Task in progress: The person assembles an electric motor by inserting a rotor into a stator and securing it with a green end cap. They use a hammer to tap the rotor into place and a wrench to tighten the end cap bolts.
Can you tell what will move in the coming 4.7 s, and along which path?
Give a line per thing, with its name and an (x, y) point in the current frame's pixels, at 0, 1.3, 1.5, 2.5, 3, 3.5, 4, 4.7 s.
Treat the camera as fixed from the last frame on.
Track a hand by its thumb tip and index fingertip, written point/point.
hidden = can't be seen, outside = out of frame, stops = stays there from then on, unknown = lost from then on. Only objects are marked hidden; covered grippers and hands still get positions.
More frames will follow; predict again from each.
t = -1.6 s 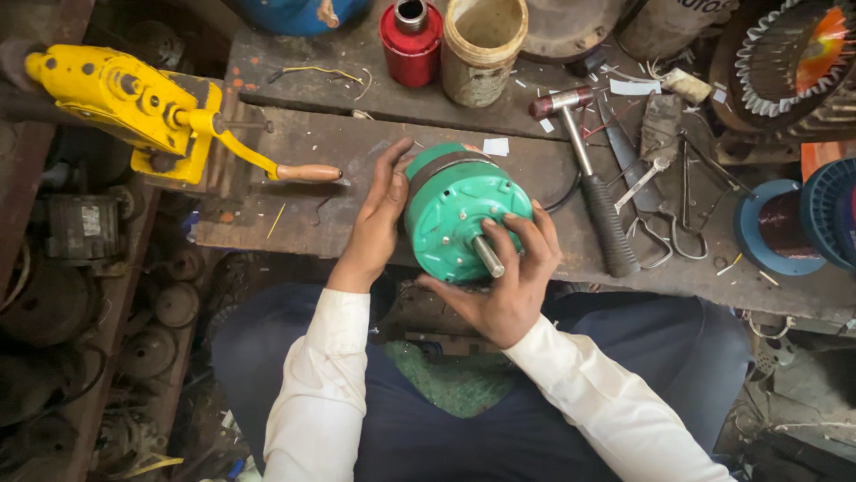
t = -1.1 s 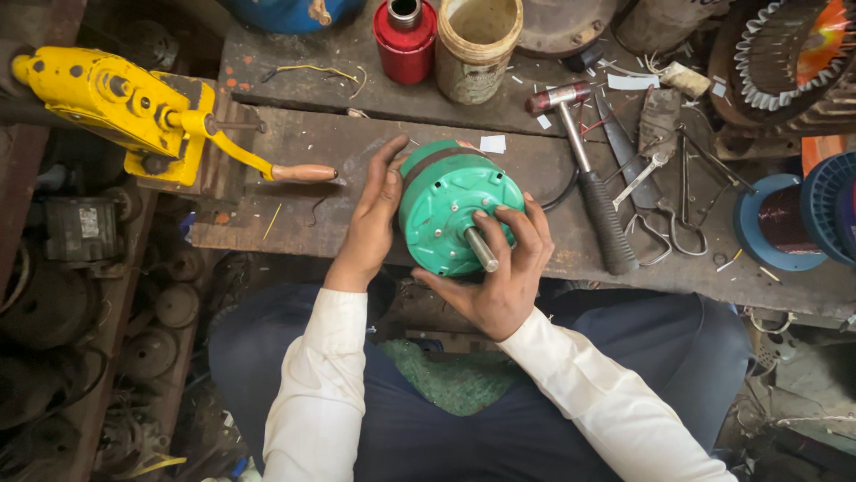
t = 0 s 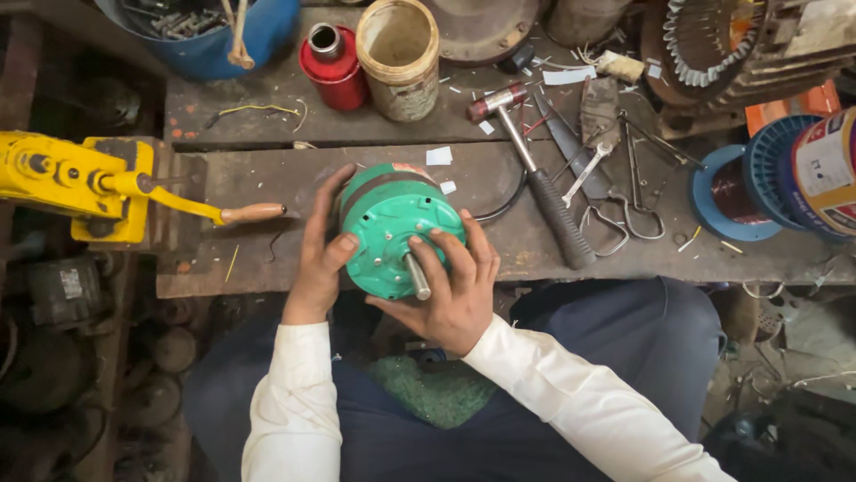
green electric motor: (399, 230) (392, 229) (386, 231) (389, 225) (379, 214) stops
left hand: (352, 239)/(349, 169) (332, 241)/(346, 175) (343, 240)/(343, 177) (409, 268)/(336, 195) (405, 248)/(316, 192) stops
right hand: (372, 293)/(414, 237) (364, 303)/(406, 237) (400, 304)/(431, 228) (422, 268)/(437, 152) (429, 262)/(433, 246) (431, 248)/(435, 246) (437, 256)/(438, 249) (438, 248)/(435, 251)

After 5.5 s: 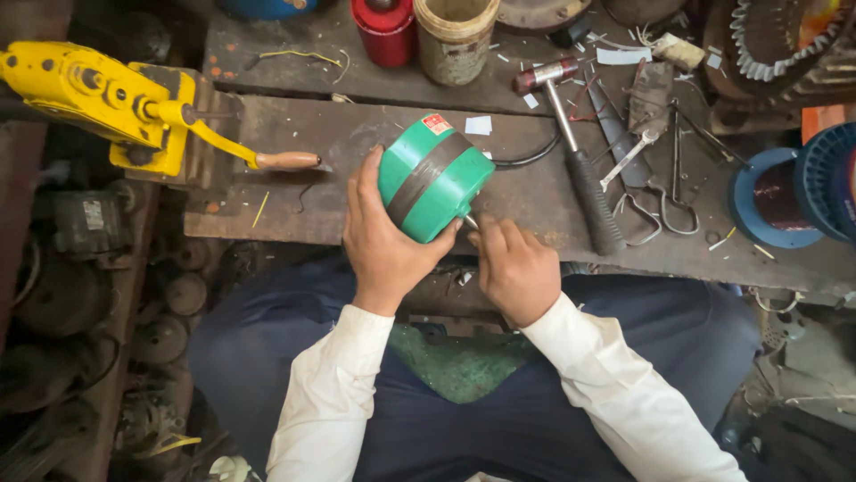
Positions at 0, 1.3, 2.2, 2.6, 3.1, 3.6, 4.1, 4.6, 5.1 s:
long thin metal bolt: (701, 135) hidden (440, 250) (429, 257) (475, 270) (504, 213) (496, 231) (508, 223) (488, 233)
left hand: (455, 218)/(375, 146) (459, 202)/(378, 143) (446, 250)/(446, 221) (446, 252)/(429, 228) (458, 252)/(473, 211) (446, 228)/(398, 167) (456, 225)/(381, 146) stops
right hand: (476, 238)/(485, 221) (713, 126)/(720, 130) (491, 269)/(484, 250) (494, 273)/(492, 254) (489, 280)/(495, 272) (547, 236)/(551, 242) (540, 253)/(545, 258) (553, 239)/(555, 242) (497, 250)/(506, 236)

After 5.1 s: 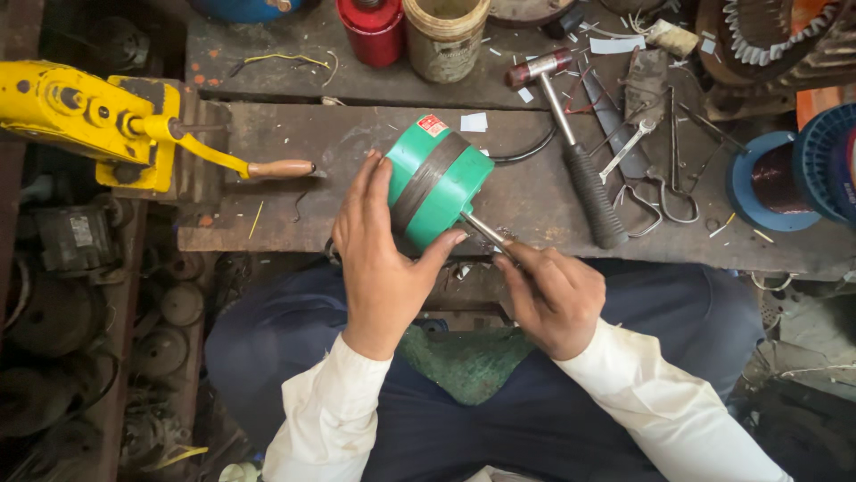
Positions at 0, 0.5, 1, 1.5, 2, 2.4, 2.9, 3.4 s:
long thin metal bolt: (492, 241) (482, 233) (470, 234) hidden hidden hidden hidden hidden
left hand: (461, 234)/(382, 159) (459, 236)/(383, 158) (455, 237)/(374, 159) (460, 244)/(373, 149) (409, 240)/(422, 148) (442, 162)/(395, 99) (451, 158)/(406, 99) (451, 159)/(413, 106)
right hand: (502, 260)/(511, 247) (487, 247)/(495, 234) (478, 240)/(480, 225) (475, 217)/(508, 179) (469, 214)/(482, 131) (437, 246)/(485, 215) (548, 186)/(528, 174) (523, 186)/(516, 166)

